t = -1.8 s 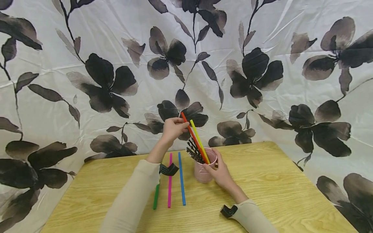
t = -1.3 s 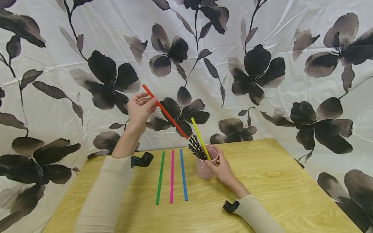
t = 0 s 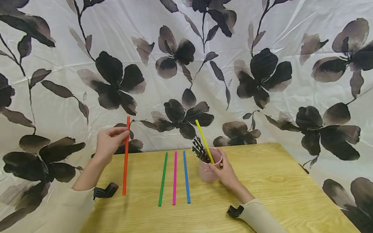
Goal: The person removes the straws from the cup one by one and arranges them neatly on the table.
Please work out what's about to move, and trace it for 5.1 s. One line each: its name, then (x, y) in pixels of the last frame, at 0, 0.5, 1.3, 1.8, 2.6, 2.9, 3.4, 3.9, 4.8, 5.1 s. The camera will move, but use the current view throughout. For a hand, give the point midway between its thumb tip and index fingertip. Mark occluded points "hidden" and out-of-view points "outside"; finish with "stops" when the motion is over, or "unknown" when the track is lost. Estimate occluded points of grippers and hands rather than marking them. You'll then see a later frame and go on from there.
orange straw: (126, 156) (132, 171) (142, 180) (147, 183) (152, 182) (155, 180) stops
left hand: (124, 130) (131, 143) (141, 153) (145, 156) (151, 158) (152, 158) stops

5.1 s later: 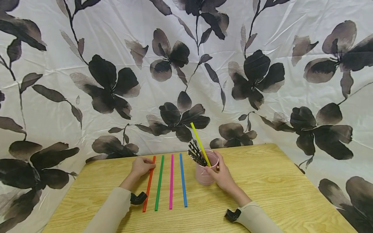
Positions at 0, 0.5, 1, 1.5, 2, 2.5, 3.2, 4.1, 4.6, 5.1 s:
yellow straw: (202, 146) (202, 146) (202, 146) (202, 146) (202, 146) (202, 146) (198, 135) (158, 121) (139, 138) (130, 154)
left hand: (149, 163) (149, 163) (156, 151) (175, 137) (186, 134) (193, 136) (187, 122) (146, 104) (133, 119) (130, 135)

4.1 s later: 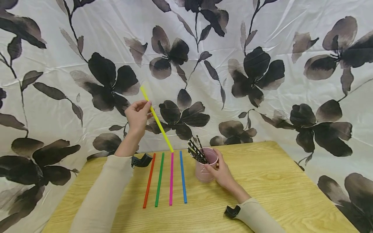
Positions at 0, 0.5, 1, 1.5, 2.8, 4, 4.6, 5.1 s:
yellow straw: (157, 119) (140, 136) (133, 152) (136, 168) (138, 180) stops
left hand: (145, 102) (133, 117) (130, 133) (135, 148) (139, 160) (137, 161) (154, 168) (184, 172)

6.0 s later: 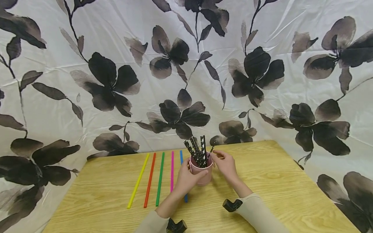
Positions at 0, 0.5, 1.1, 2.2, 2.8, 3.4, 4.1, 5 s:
black straw with pale pattern: (209, 157) (209, 158) (218, 137) (221, 165) (217, 170) (217, 170) (216, 169) (213, 168)
left hand: (194, 162) (193, 160) (190, 159) (186, 157) stops
right hand: (206, 152) (205, 149) (215, 130) (210, 146) (208, 156) (207, 158) (207, 156) (208, 151)

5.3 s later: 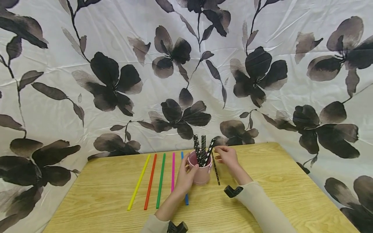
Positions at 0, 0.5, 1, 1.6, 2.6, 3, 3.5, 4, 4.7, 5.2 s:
plain black straw: hidden hidden (206, 156) (210, 140) (219, 137) (221, 146) (220, 156) (220, 164) (219, 169) (219, 169)
right hand: (209, 147) (206, 151) (204, 149) (209, 133) (218, 126) (218, 133) (215, 141) (213, 147) (211, 152) (211, 155)

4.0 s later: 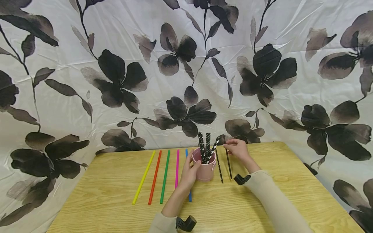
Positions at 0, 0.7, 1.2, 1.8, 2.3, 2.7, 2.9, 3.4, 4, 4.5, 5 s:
plain black straw: (228, 159) (227, 164) (226, 164) (225, 165) (225, 164) (225, 164) (225, 164) (225, 164) (227, 168) stops
right hand: (219, 144) (217, 148) (216, 151) (215, 153) (215, 153) (216, 153) (215, 153) (216, 152) (215, 145) (211, 150) (209, 151)

